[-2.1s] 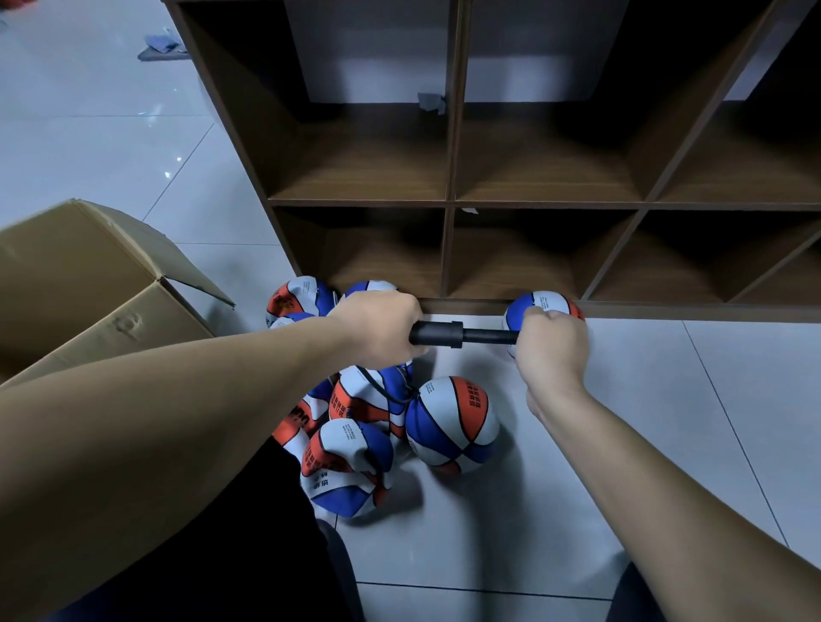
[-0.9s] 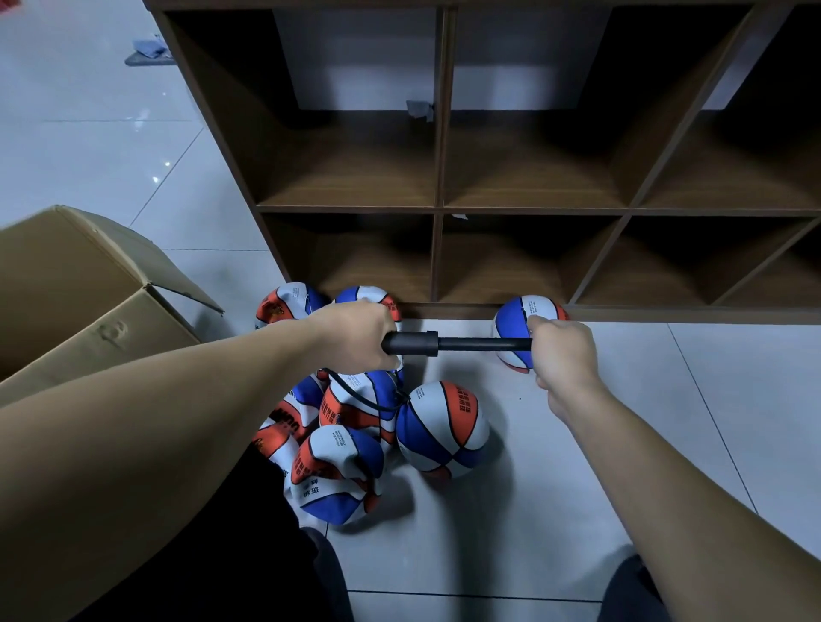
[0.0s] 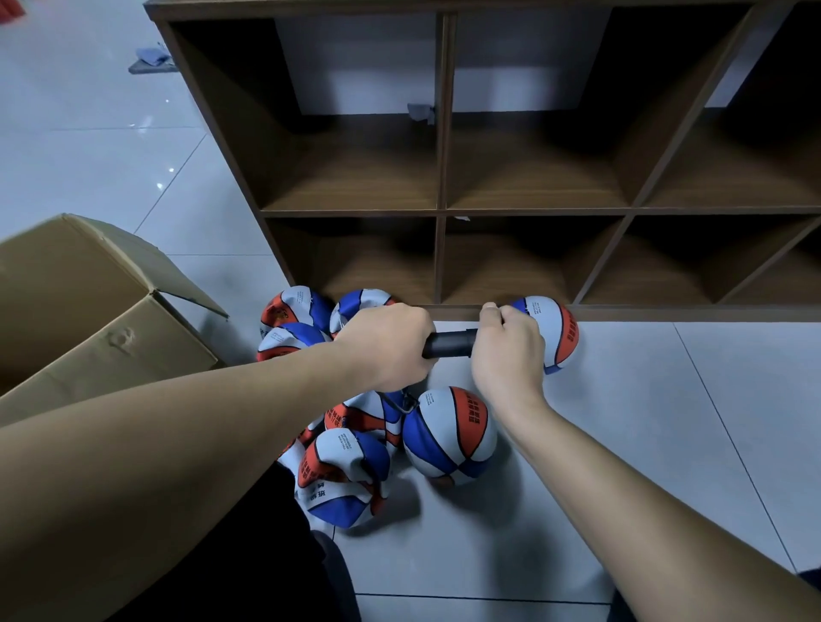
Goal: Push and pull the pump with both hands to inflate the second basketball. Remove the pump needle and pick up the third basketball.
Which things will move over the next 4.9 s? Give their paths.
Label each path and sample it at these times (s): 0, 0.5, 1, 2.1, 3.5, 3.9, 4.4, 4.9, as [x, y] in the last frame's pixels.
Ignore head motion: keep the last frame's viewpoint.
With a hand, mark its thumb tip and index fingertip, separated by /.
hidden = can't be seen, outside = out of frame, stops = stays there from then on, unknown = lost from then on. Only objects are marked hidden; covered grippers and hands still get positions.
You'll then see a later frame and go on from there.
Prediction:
black hand pump with hose: [448, 344] [425, 342] [440, 359] [429, 346] [427, 339] [445, 352] [431, 339] [400, 331]
left hand: [423, 350]/[413, 356] [404, 351]/[385, 354] [414, 364]/[405, 365] [414, 354]/[393, 353] [405, 342]/[395, 348] [412, 350]/[406, 355] [407, 354]/[394, 355] [372, 352]/[363, 351]
right hand: [498, 303]/[491, 340] [549, 319]/[561, 338] [506, 336]/[503, 361] [543, 336]/[551, 350] [547, 332]/[552, 347] [499, 341]/[499, 357] [502, 315]/[472, 344] [403, 416]/[418, 375]

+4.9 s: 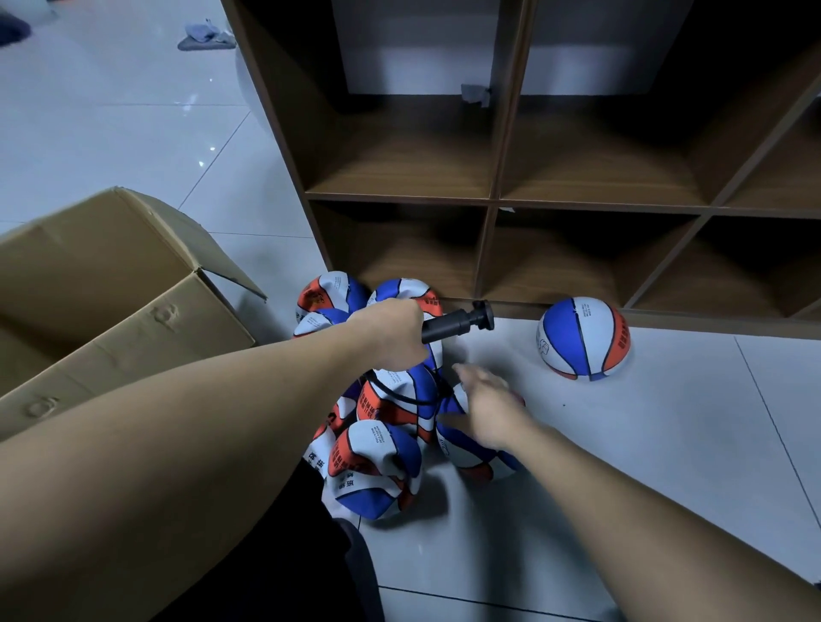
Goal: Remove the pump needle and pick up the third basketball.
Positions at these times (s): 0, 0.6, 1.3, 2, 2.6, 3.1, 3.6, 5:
black hand pump with hose: [444, 326] [520, 396] [530, 416] [548, 340] [539, 320] [511, 312] [440, 301] [446, 293]
red, white and blue basketball: [482, 432] [525, 462] [538, 473] [558, 469] [717, 350] [695, 336] [696, 345] [696, 345]
crumpled red, white and blue basketball: [375, 468] [375, 468] [375, 468] [375, 468] [375, 468] [375, 468] [375, 468] [459, 439]
left hand: [412, 346]/[404, 344] [514, 421]/[491, 414] [506, 433]/[501, 432] [525, 362]/[515, 358] [539, 353]/[519, 347] [507, 342]/[493, 334] [424, 333]/[411, 325] [443, 329]/[429, 325]
right hand: [439, 414]/[456, 372] [504, 478]/[532, 408] [483, 488]/[532, 412] [533, 514]/[555, 410] [673, 376]/[737, 316] [672, 362]/[724, 317] [608, 381]/[622, 381] [431, 437]/[458, 410]

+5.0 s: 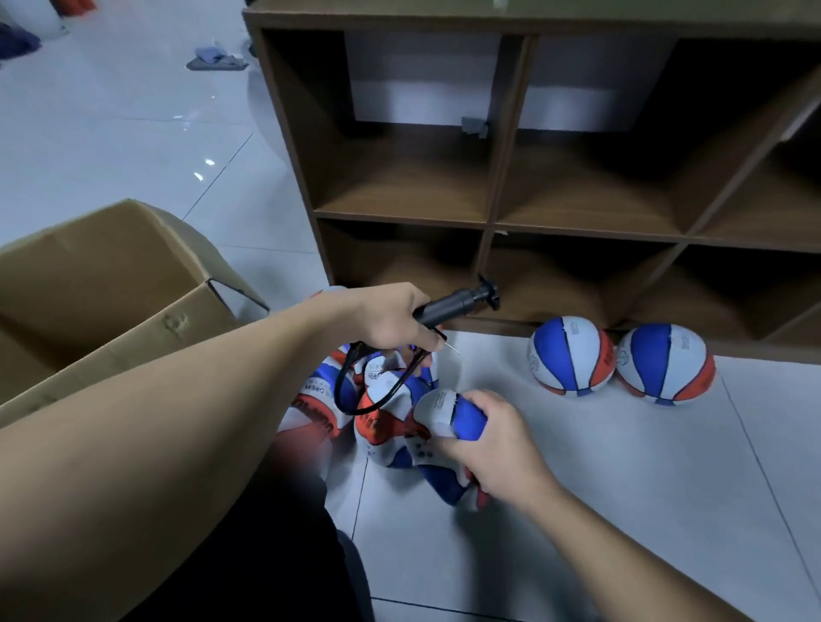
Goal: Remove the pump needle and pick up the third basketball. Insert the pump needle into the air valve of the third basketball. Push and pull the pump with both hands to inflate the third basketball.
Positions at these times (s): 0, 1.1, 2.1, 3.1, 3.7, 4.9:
black hand pump with hose: [443, 309] [496, 315] [511, 335] [514, 365] [509, 359] [498, 371]
crumpled red, white and blue basketball: [452, 448] [508, 411] [514, 434] [525, 443] [520, 469] [511, 444]
left hand: [439, 342]/[426, 338] [497, 349]/[484, 351] [501, 359]/[487, 355] [503, 393]/[475, 381] [495, 375]/[480, 369] [488, 384]/[463, 376]
right hand: [427, 443]/[452, 419] [481, 404]/[515, 384] [492, 396]/[523, 406] [504, 415]/[528, 418] [499, 448]/[513, 443] [614, 390]/[605, 388]

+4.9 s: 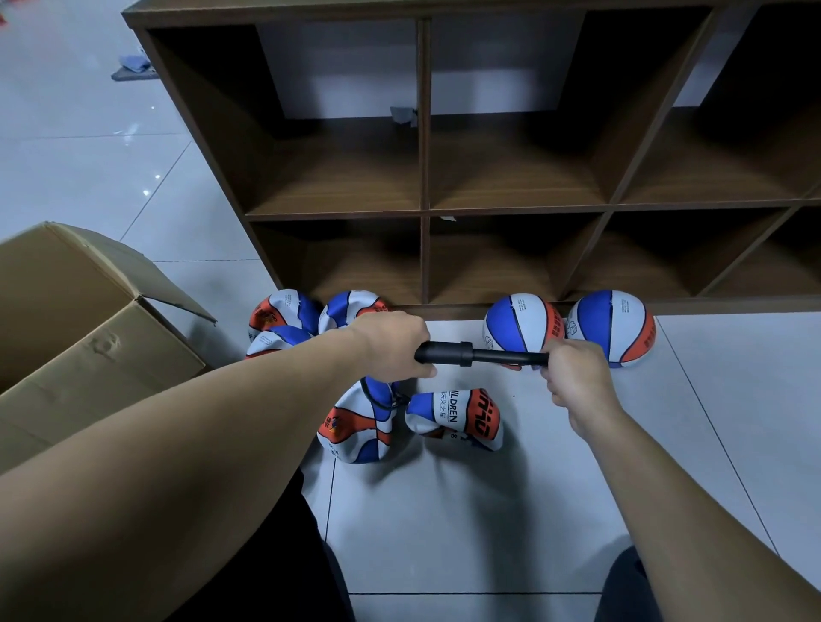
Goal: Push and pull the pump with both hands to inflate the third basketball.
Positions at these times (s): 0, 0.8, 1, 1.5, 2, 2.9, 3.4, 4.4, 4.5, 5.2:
black hand pump with hose: [444, 353] [466, 358] [465, 356] [456, 356] [468, 365] [453, 356] [470, 367] [451, 357] [452, 359] [472, 360]
left hand: [435, 367]/[410, 362] [452, 362]/[432, 360] [448, 364]/[428, 361] [438, 359]/[419, 360] [451, 368]/[431, 364] [433, 357]/[418, 361] [452, 365]/[430, 365] [434, 357]/[417, 360] [435, 359]/[417, 360] [454, 365]/[435, 359]
right hand: [554, 358]/[547, 358] [511, 333]/[509, 363] [520, 342]/[529, 358] [548, 352]/[551, 369] [512, 350]/[508, 375] [544, 356]/[546, 371] [511, 359]/[512, 377] [541, 357]/[542, 373] [531, 355]/[532, 372] [519, 354]/[529, 364]

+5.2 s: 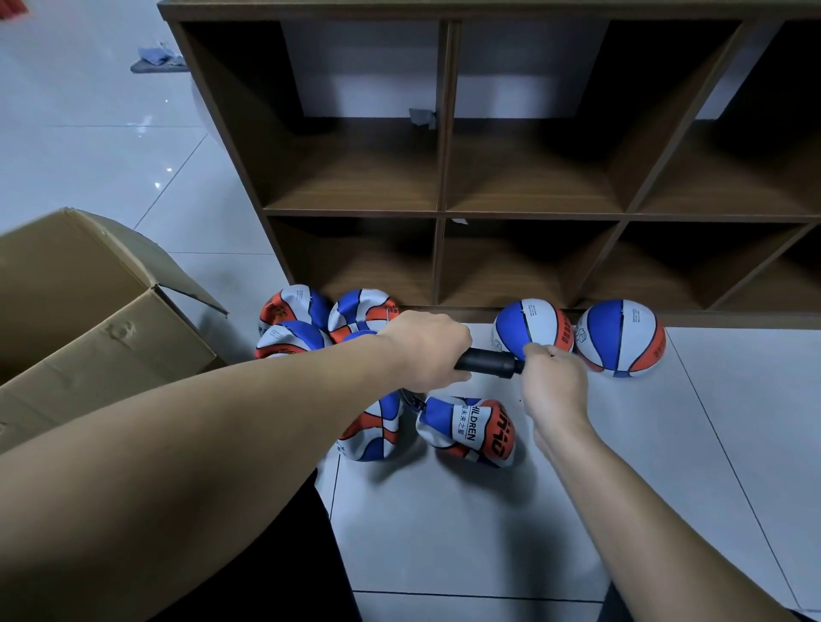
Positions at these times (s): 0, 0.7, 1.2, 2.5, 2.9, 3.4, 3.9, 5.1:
black hand pump with hose: [485, 362] [471, 362] [483, 368] [482, 364] [479, 364] [469, 365] [476, 375] [461, 377]
left hand: [467, 366]/[448, 359] [452, 362]/[437, 363] [466, 370]/[444, 366] [470, 368]/[448, 363] [464, 372]/[441, 366] [453, 369]/[434, 365] [461, 376]/[441, 369] [442, 380]/[424, 369]
right hand: [532, 358]/[543, 368] [550, 360]/[548, 377] [523, 366]/[530, 379] [525, 357]/[528, 373] [551, 363]/[565, 374] [560, 367]/[550, 377] [515, 368]/[511, 384] [515, 360]/[508, 388]

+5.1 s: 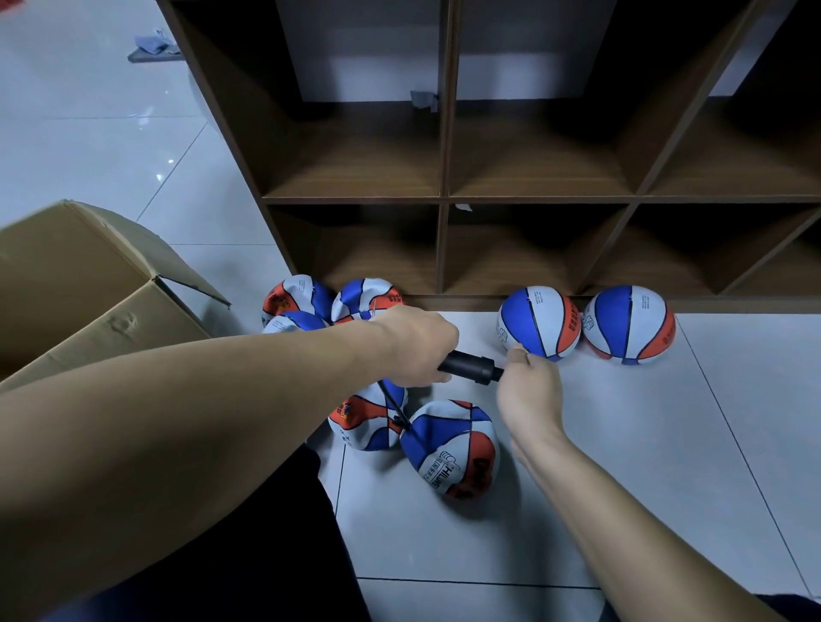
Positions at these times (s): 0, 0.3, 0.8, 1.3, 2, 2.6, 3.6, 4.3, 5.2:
black hand pump with hose: [466, 365] [469, 364] [455, 346] [471, 356] [452, 338] [477, 350] [458, 333] [482, 350] [466, 344]
left hand: [447, 369]/[428, 358] [454, 370]/[433, 363] [438, 357]/[420, 352] [454, 359]/[432, 353] [435, 343]/[416, 343] [456, 348]/[439, 349] [442, 341]/[423, 341] [464, 353]/[446, 354] [448, 350]/[429, 347]
right hand: [521, 348]/[514, 376] [513, 342]/[514, 369] [579, 341]/[576, 363] [528, 338]/[522, 366] [579, 342]/[582, 360] [531, 326]/[533, 356] [586, 335]/[591, 351] [529, 330]/[525, 358] [558, 337]/[556, 359]

